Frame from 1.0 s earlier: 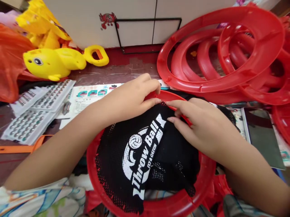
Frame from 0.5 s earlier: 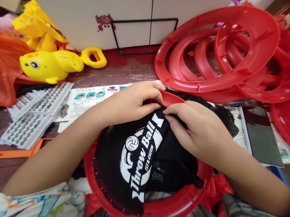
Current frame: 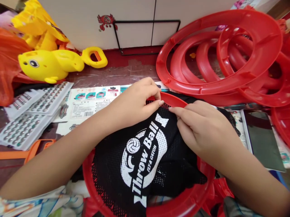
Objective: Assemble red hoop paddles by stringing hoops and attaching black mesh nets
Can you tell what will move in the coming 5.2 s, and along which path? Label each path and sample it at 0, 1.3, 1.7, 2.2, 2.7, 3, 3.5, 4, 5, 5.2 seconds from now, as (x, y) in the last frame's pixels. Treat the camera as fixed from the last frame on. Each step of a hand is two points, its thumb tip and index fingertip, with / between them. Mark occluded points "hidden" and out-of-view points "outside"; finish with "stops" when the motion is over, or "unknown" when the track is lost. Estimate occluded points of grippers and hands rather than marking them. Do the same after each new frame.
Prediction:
red plastic hoop with pegs: (149, 160) (147, 165) (150, 169) (147, 163) (149, 161) (149, 162) (132, 156) hidden (176, 135) (173, 134)
black Throw Ball mesh net: (146, 159) (143, 164) (144, 169) (143, 162) (145, 160) (145, 161) (123, 169) hidden (181, 145) (180, 143)
left hand: (160, 100)/(157, 105) (148, 97)/(148, 98) (160, 114)/(160, 112) (159, 101)/(154, 104) (157, 97)/(154, 100) (157, 101)/(154, 100) (127, 96)/(124, 67) unknown
right hand: (178, 115)/(169, 110) (164, 127)/(159, 122) (174, 120)/(159, 118) (175, 114)/(168, 114) (174, 112)/(168, 112) (174, 114)/(167, 111) (179, 132)/(181, 111) unknown

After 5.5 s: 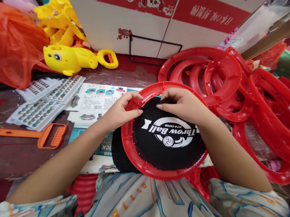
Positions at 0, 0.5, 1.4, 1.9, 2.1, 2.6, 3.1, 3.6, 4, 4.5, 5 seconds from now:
red plastic hoop with pegs: (165, 130) (163, 122) (163, 121) (165, 120) (166, 121) (162, 125) (160, 124) (160, 124) (163, 128) (169, 127) (170, 128)
black Throw Ball mesh net: (168, 134) (164, 127) (163, 126) (165, 125) (166, 126) (162, 130) (160, 131) (159, 130) (164, 131) (169, 132) (170, 133)
left hand: (143, 110)/(143, 98) (146, 100)/(143, 104) (140, 99)/(137, 102) (139, 100)/(136, 103) (139, 101)/(135, 104) (138, 105)/(136, 106) (139, 104)/(137, 106) (138, 105)/(135, 105) (146, 96)/(149, 87) (152, 102)/(148, 104) (148, 100)/(146, 103)
right hand: (158, 104)/(161, 102) (155, 96)/(154, 96) (152, 93)/(152, 93) (151, 92)/(153, 95) (150, 92)/(153, 96) (147, 99)/(144, 98) (147, 102)/(147, 103) (147, 99)/(148, 99) (156, 104)/(159, 105) (157, 96)/(157, 99) (156, 96)/(158, 100)

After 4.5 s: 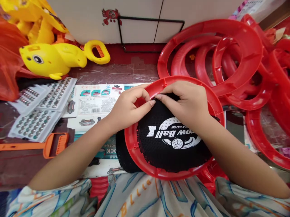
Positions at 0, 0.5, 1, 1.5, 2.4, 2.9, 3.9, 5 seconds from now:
left hand: (152, 101)/(148, 103) (148, 98)/(145, 102) (147, 100)/(147, 99) (160, 96)/(161, 95) (157, 89)/(156, 93) (150, 90)/(153, 88) (157, 85)/(156, 89) (170, 88)/(171, 86)
right hand: (157, 93)/(158, 96) (157, 92)/(159, 97) (162, 102)/(165, 104) (166, 94)/(168, 94) (166, 84)/(166, 88) (167, 97)/(171, 95) (173, 80)/(170, 84) (178, 86)/(176, 89)

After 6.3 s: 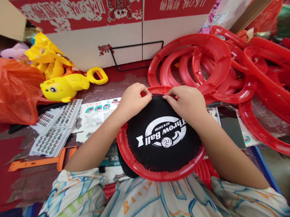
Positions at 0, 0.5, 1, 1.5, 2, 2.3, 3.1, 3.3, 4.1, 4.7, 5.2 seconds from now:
left hand: (148, 94)/(149, 96) (155, 95)/(156, 95) (155, 92)/(153, 95) (156, 91)/(153, 95) (151, 95)/(153, 95) (153, 97)/(158, 94) (157, 90)/(156, 93) (156, 89)/(157, 93) (161, 97)/(164, 93) (164, 90)/(161, 94) (164, 88)/(159, 96)
right hand: (164, 96)/(167, 98) (167, 95)/(166, 96) (165, 95)/(159, 95) (166, 95)/(160, 94) (169, 99)/(169, 95) (172, 96)/(171, 99) (173, 95)/(167, 95) (175, 96)/(167, 94) (179, 101)/(176, 86) (178, 98)/(174, 97) (185, 99)/(173, 97)

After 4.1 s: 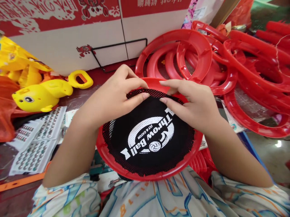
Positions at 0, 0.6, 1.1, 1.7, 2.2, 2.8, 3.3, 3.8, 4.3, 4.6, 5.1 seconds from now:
red plastic hoop with pegs: (150, 129) (149, 130) (149, 131) (143, 132) (145, 132) (146, 134) (144, 135) (145, 134) stops
black Throw Ball mesh net: (150, 132) (149, 133) (149, 135) (144, 136) stops
left hand: (146, 95)/(149, 90) (148, 87)/(146, 92) (147, 85)/(142, 94) (137, 69)/(139, 71) (153, 96)/(156, 95) (156, 89)/(152, 93) (152, 90)/(148, 95) (147, 90)/(145, 95) (150, 97)/(148, 100) (151, 92)/(145, 97) (152, 92)/(146, 97)
right hand: (164, 97)/(159, 82) (163, 95)/(158, 94) (167, 95)/(157, 93) (165, 101)/(163, 87) (170, 100)/(164, 86) (171, 96)/(161, 95) (169, 96)/(164, 95) (180, 96)/(178, 97) (172, 101)/(170, 106) (170, 96)/(171, 103) (170, 95)/(170, 101)

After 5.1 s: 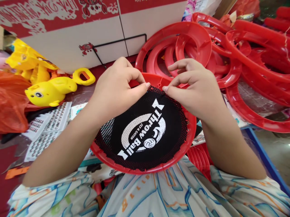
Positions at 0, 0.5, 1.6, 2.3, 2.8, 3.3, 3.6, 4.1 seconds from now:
red plastic hoop with pegs: (143, 124) (143, 126) (151, 118) (116, 133) (122, 136) (127, 139) (140, 130) (142, 148)
black Throw Ball mesh net: (142, 128) (142, 129) (152, 117) (116, 133) (122, 134) (128, 135) (142, 125) (143, 137)
red ribbed cover ring: (173, 54) (173, 54) (173, 54) (173, 54) (173, 54) (171, 50) hidden (140, 116)
left hand: (148, 83)/(143, 89) (146, 85)/(143, 90) (102, 122)/(100, 113) (69, 147)/(81, 137) unknown
right hand: (166, 86)/(166, 92) (165, 87)/(163, 90) (190, 97)/(186, 92) (165, 108)/(160, 108) (175, 105)/(168, 101) (181, 70)/(181, 67) unknown

